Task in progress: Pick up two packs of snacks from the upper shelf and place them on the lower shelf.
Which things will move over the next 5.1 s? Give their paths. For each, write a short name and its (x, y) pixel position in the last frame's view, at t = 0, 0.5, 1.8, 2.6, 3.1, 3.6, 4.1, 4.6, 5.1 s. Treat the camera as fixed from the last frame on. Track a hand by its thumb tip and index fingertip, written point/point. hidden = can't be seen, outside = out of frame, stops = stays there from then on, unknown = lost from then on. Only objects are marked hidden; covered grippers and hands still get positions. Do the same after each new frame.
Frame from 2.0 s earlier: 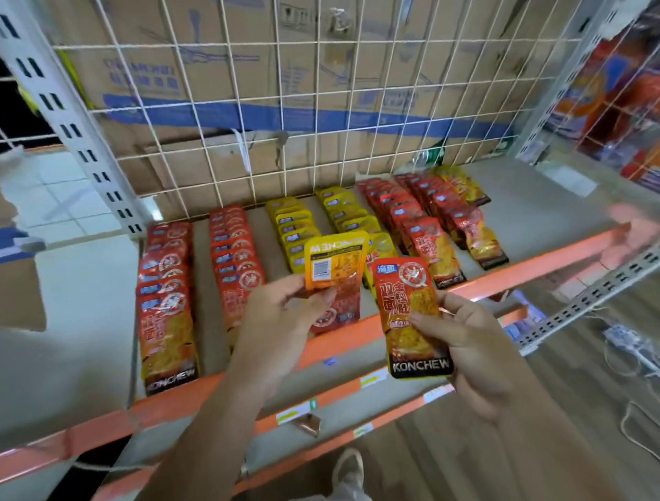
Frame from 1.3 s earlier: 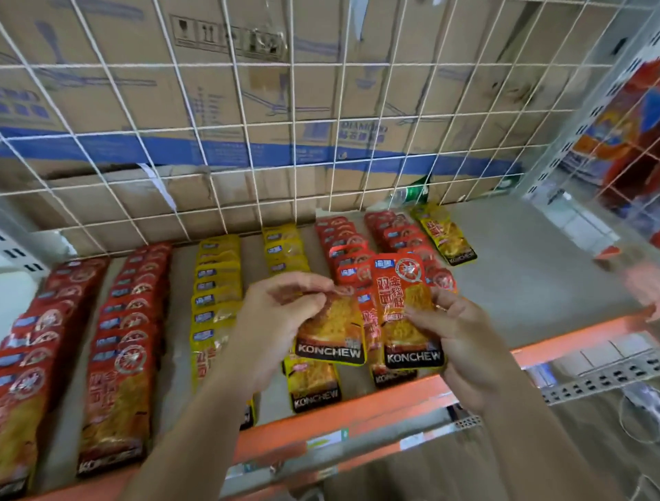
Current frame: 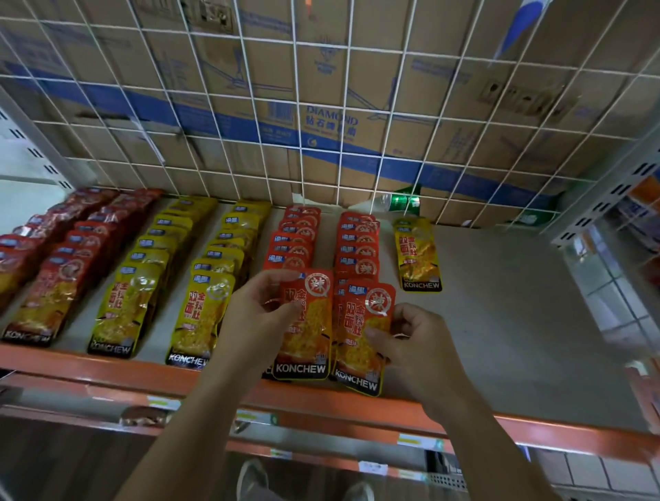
red KONCHEW snack pack: (305, 324) (303, 326) (302, 328) (303, 331) (318, 344) (326, 344) (328, 339) (326, 345) (322, 351)
left hand: (301, 302)/(303, 277) (297, 305)/(299, 279) (297, 305)/(298, 281) (300, 307)/(303, 284) (318, 306)/(327, 292) (330, 298)/(334, 284) (328, 294)/(339, 280) (326, 300)/(335, 286) (325, 307)/(338, 290)
right hand: (363, 328)/(367, 325) (361, 328)/(364, 320) (375, 316)/(368, 327) (364, 312)/(370, 336) (370, 306)/(377, 331) (371, 303)/(375, 322) (375, 295)/(379, 315) (374, 300)/(376, 318) (373, 307)/(373, 321)

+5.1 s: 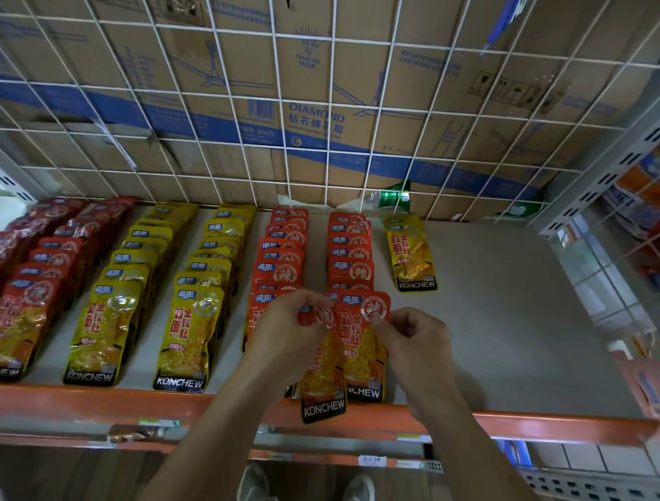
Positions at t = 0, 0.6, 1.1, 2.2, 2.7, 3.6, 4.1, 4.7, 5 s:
red KONCHEW snack pack: (322, 364) (329, 356) (328, 362) (334, 359) (331, 362) (327, 371) (320, 362) (413, 322) (428, 297)
left hand: (322, 316)/(334, 298) (323, 307)/(333, 291) (328, 317)/(334, 291) (335, 318)/(337, 284) (338, 317)/(333, 286) (330, 322)/(328, 291) (324, 315)/(321, 276) (406, 298)/(396, 277) (423, 269)/(432, 273)
right hand: (371, 312)/(372, 327) (373, 307)/(373, 323) (373, 310)/(374, 327) (374, 307)/(379, 325) (373, 310)/(376, 324) (367, 320)/(374, 334) (383, 313)/(381, 318) (432, 302)/(432, 301) (449, 284)/(448, 277)

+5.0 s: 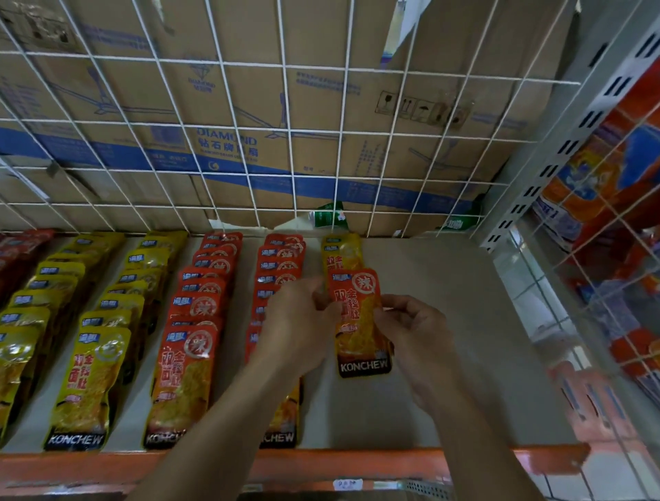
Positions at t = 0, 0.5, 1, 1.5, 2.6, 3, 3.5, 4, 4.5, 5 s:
red KONCHEW snack pack: (358, 322) (352, 287) (350, 286) (352, 284) (359, 280) (359, 280) hidden hidden hidden hidden
left hand: (342, 295)/(351, 299) (355, 278)/(355, 267) (351, 272)/(355, 268) (352, 267)/(356, 260) (151, 310)/(140, 265) outside outside outside unknown
right hand: (374, 308)/(372, 302) (362, 270)/(360, 267) (360, 274)/(357, 281) (363, 269)/(357, 273) (231, 293)/(239, 245) outside outside outside unknown

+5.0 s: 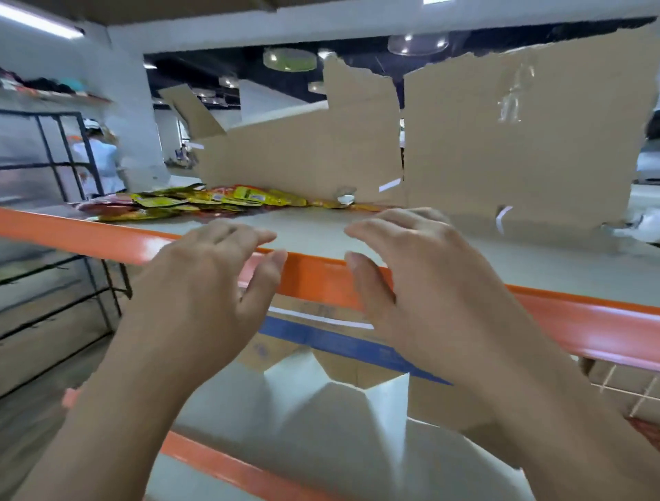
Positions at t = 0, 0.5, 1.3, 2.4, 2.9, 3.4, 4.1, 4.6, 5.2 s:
yellow KONCHEW snack pack: (263, 196) (263, 196) (288, 214) hidden hidden (327, 437) outside outside outside
red KONCHEW snack pack: (368, 208) (368, 208) (372, 229) (365, 223) (348, 254) (402, 431) outside outside outside
left hand: (279, 249)/(274, 241) (263, 204)/(266, 193) (293, 208)/(289, 211) unknown
right hand: (352, 247)/(352, 258) (288, 220)/(307, 234) (354, 213)/(357, 219) (376, 217)/(374, 227) (392, 271)/(371, 271) (436, 460)/(403, 430) outside outside outside

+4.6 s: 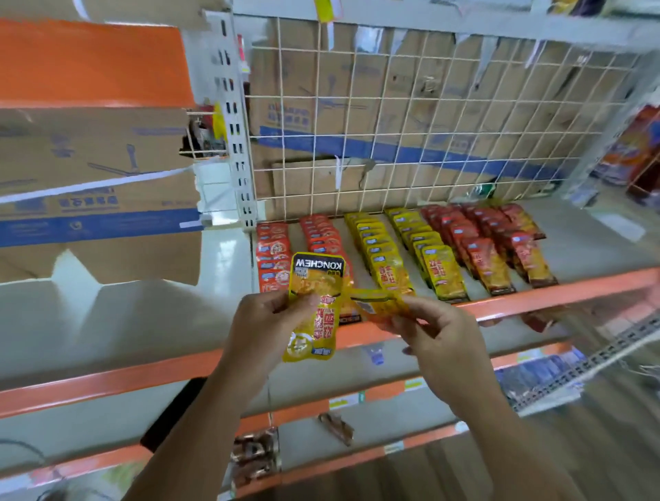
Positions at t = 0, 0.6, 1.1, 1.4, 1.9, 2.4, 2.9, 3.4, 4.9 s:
red KONCHEW snack pack: (522, 220) (522, 220) (522, 220) (522, 220) (522, 220) (522, 220) (522, 220) (522, 220) (532, 205)
yellow KONCHEW snack pack: (315, 307) (426, 262) (460, 226) (476, 218) (509, 215) (516, 215) (514, 217) (513, 219) (522, 230)
red KONCHEW snack pack: (379, 305) (544, 231) (564, 173) (581, 165) (648, 160) (642, 169) (611, 181) (630, 178) (643, 171)
left hand: (322, 297)/(317, 303) (420, 245)/(417, 266) (459, 233)/(465, 227) (475, 225)/(487, 212) (507, 218)/(505, 206) (515, 215)/(511, 203) (512, 216)/(508, 204) (514, 217)/(499, 205) (519, 213)/(506, 208)
right hand: (390, 315)/(380, 307) (482, 272)/(482, 274) (505, 243)/(510, 212) (510, 234)/(511, 209) (539, 223)/(540, 204) (540, 222)/(540, 211) (528, 221)/(527, 217) (538, 228)/(538, 217) (553, 216)/(555, 210)

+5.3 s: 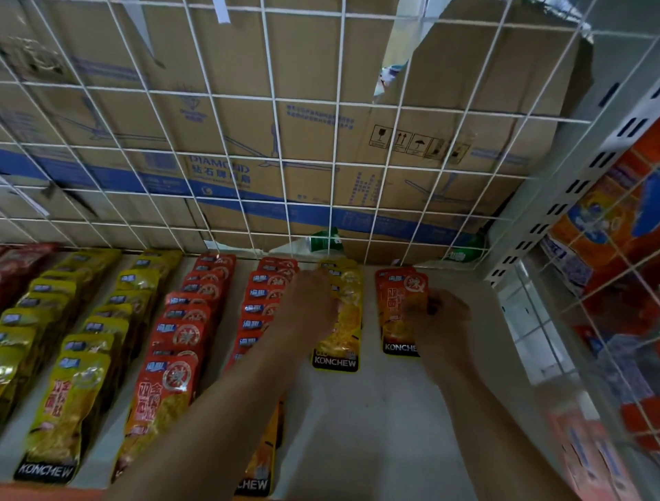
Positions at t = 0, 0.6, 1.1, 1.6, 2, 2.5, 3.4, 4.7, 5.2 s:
red KONCHEW snack pack: (402, 314) (388, 320) (395, 308) (392, 304) (389, 296) (389, 296) hidden hidden hidden
left hand: (340, 294)/(326, 278) (337, 292)/(325, 279) (364, 310)/(334, 292) (367, 316)/(326, 282) (366, 315)/(326, 281) (313, 292)/(306, 267) outside unknown
right hand: (412, 297)/(408, 295) (395, 309)/(406, 306) (380, 314)/(412, 288) (377, 307)/(412, 281) (376, 302)/(410, 283) (373, 291)/(384, 261) outside unknown

